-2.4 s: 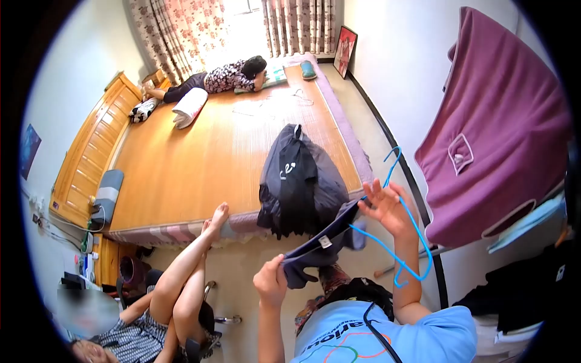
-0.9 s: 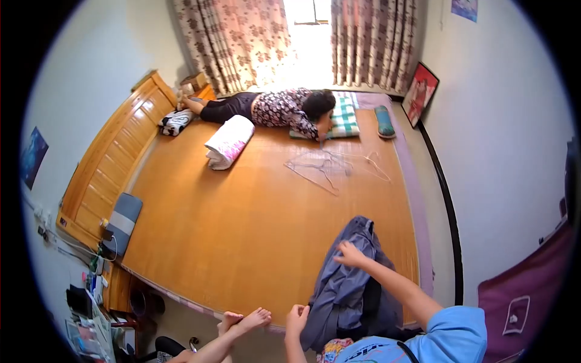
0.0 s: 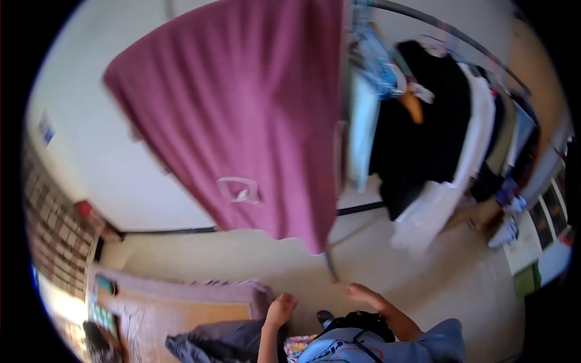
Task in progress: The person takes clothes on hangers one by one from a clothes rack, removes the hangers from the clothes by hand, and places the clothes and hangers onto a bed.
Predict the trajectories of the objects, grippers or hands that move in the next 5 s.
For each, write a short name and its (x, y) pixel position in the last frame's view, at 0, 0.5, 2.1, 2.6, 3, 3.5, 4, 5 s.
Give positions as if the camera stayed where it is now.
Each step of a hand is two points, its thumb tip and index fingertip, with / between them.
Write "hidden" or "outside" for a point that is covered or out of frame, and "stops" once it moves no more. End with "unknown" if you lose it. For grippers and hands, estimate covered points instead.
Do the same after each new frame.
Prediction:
black shirt with white letters: (422, 127) (422, 127) (433, 259) (430, 335) (417, 358) (381, 349) (305, 347) (230, 328)
purple wire hanger: hidden (442, 41) (519, 202) (516, 303) (498, 339) (440, 352) outside (143, 296)
left hand: (294, 301)/(290, 300) (430, 155)/(429, 150) (518, 226)/(518, 227) (528, 305)/(527, 307) (511, 336)/(509, 339) outside outside outside
right hand: (342, 295)/(344, 291) (458, 147)/(462, 134) (496, 190)/(496, 187) (519, 302)/(511, 313) (503, 341)/(499, 341) (439, 360)/(441, 356) outside (137, 297)/(139, 298)

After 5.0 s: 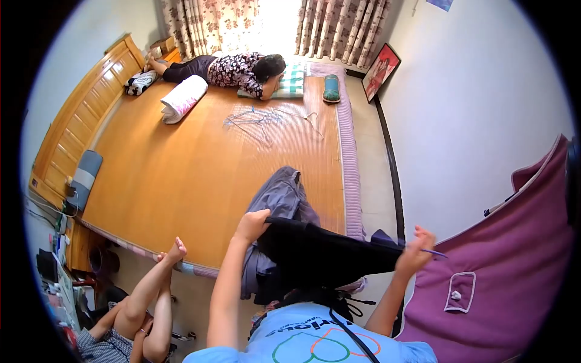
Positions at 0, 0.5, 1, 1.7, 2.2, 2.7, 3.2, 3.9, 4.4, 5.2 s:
black shirt with white letters: (318, 254) (299, 254) (298, 247) stops
purple wire hanger: (428, 251) (387, 237) (302, 140) hidden hidden hidden hidden hidden hidden hidden
left hand: (269, 219)/(265, 217) (303, 216)/(302, 211) (248, 287)/(246, 294) (271, 355)/(275, 354) outside outside unknown
right hand: (423, 236)/(417, 234) (416, 235)/(407, 236) (314, 121)/(317, 131) (279, 304)/(281, 304) outside/(240, 359) outside unknown

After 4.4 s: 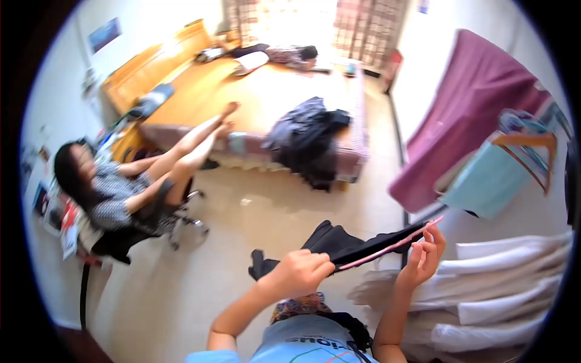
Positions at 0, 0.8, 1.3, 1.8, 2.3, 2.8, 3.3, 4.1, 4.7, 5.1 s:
black T-shirt: (340, 247) (236, 233) (261, 183) (297, 111) (308, 135) stops
pink wire hanger: (390, 247) (203, 178) (257, 99) (328, 81) (325, 58) (311, 61) hidden hidden hidden hidden
white T-shirt with small print: (511, 277) (511, 277) (511, 277) (511, 277) (511, 277) (511, 277) (511, 277) (511, 277) (511, 277) (528, 252)
left hand: (323, 271)/(326, 269) (166, 230)/(163, 225) (229, 138)/(229, 129) (301, 51)/(300, 46) (300, 106)/(300, 105) (272, 140)/(272, 145) (296, 145)/(299, 151) (343, 211)/(343, 211) (483, 258)/(483, 262) unknown
right hand: (414, 245)/(413, 244) (279, 154)/(276, 162) (292, 87)/(284, 92) (353, 60)/(349, 60) (346, 49)/(344, 53) (314, 57)/(319, 61) (297, 119)/(297, 123) (273, 199)/(252, 205) (315, 330)/(305, 344) (445, 326)/(454, 355)

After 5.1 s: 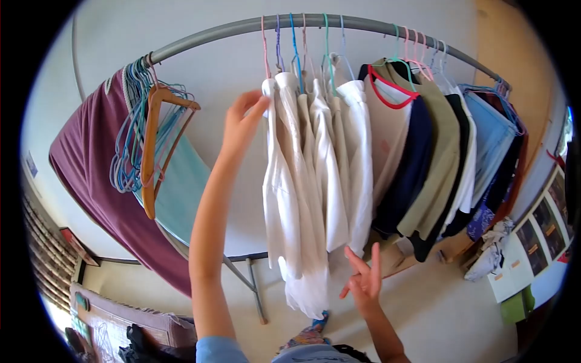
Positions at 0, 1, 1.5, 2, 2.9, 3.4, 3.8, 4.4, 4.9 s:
white T-shirt with small print: (277, 181) (227, 210) outside outside outside outside outside stops
pink wire hanger: (267, 64) (183, 113) outside outside outside (80, 296) (79, 333) hidden hidden
left hand: (266, 98)/(261, 95) (207, 185)/(191, 177) outside outside outside unknown
right hand: (357, 277)/(381, 243) (414, 249)/(389, 214) (338, 354)/(305, 342) outside (98, 322)/(106, 330) (68, 292)/(68, 298) (61, 304)/(66, 310) unknown

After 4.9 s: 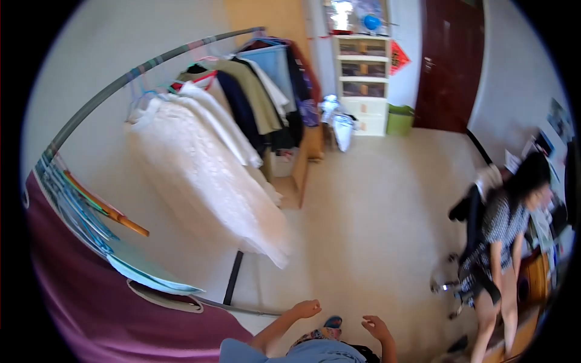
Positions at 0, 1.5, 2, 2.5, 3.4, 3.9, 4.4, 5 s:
pale pink tulle dress: (209, 177) (180, 191) (280, 201) (385, 227) outside hidden outside outside
purple wire hanger: (138, 98) (147, 106) (277, 150) (386, 184) outside hidden hidden hidden
left hand: (321, 310)/(318, 308) (168, 140)/(161, 137) (323, 182)/(320, 177) (402, 198)/(402, 200) outside unknown
right hand: (363, 323)/(365, 317) (260, 144)/(248, 143) (287, 152)/(268, 153) (391, 202)/(378, 212) outside unknown

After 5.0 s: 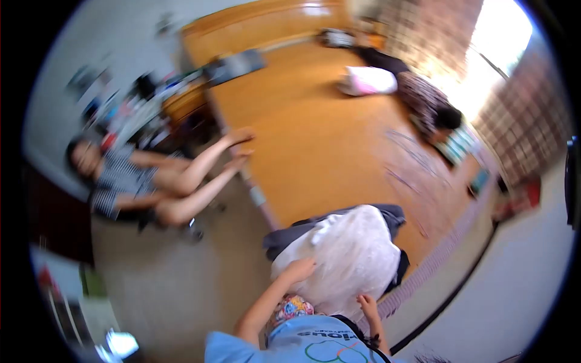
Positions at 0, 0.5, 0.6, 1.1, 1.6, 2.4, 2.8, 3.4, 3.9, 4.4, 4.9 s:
white long-sleeved dress: hidden hidden hidden hidden hidden outside outside outside outside (354, 264) (337, 252)
blue wire hanger: hidden hidden hidden hidden hidden hidden hidden outside outside (482, 231) (423, 164)
left hand: (314, 268)/(312, 267) (232, 348)/(229, 344) (220, 358)/(218, 354) unknown
right hand: (359, 296)/(356, 297) (278, 296)/(281, 294) (241, 305)/(245, 303) unknown

